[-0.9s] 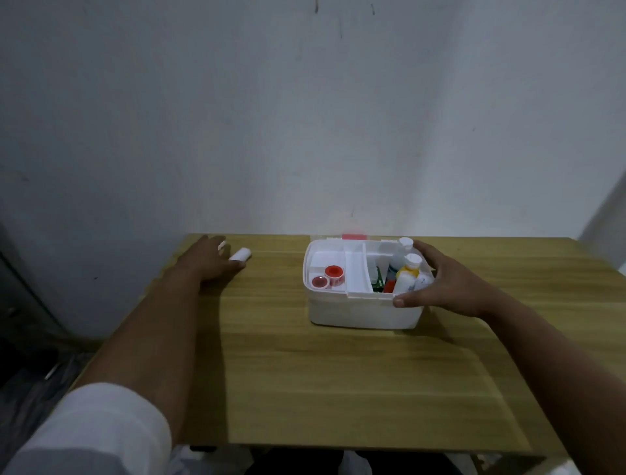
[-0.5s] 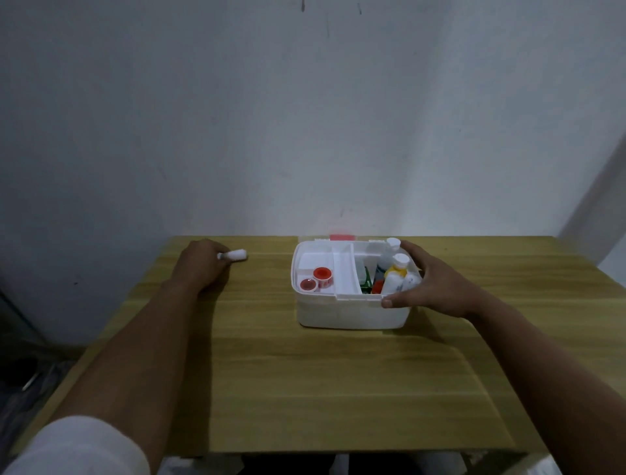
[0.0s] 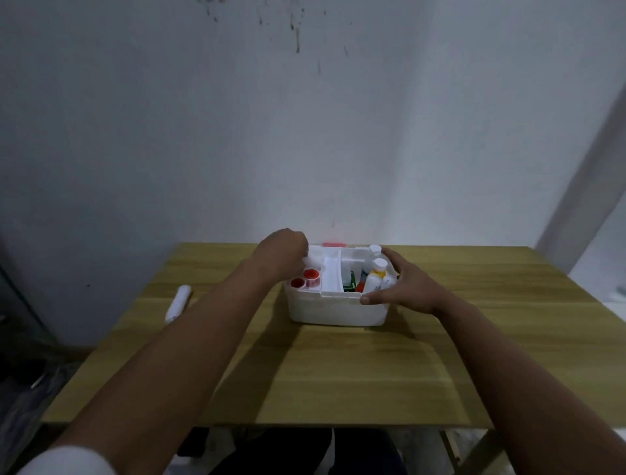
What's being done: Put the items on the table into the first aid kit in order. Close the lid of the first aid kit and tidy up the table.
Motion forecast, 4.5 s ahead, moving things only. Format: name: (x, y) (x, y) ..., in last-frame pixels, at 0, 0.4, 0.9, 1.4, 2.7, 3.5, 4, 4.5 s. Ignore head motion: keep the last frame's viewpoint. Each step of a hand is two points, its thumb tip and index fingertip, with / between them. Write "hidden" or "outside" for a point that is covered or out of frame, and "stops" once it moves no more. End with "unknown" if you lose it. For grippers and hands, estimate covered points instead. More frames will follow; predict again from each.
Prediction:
long white bandage roll: (178, 304) (178, 304) (199, 287) (221, 270) (334, 277) (334, 277) hidden hidden
white first aid kit with clear lid and red handle: (338, 287) (340, 288) (341, 288) (339, 289) (340, 289) (339, 296) (343, 302) (345, 308)
left hand: (298, 262)/(301, 258) (311, 259)/(301, 260) (225, 266)/(217, 261) (230, 264)/(216, 269) (298, 235)/(293, 263) (296, 217)/(295, 246) (295, 213)/(309, 237) (334, 326)/(311, 262)
right hand: (364, 302)/(369, 250) (365, 300)/(371, 251) (366, 301)/(373, 250) (365, 301)/(371, 251) (387, 237)/(378, 254) (385, 223)/(379, 254) (402, 222)/(378, 238) (354, 331)/(374, 268)

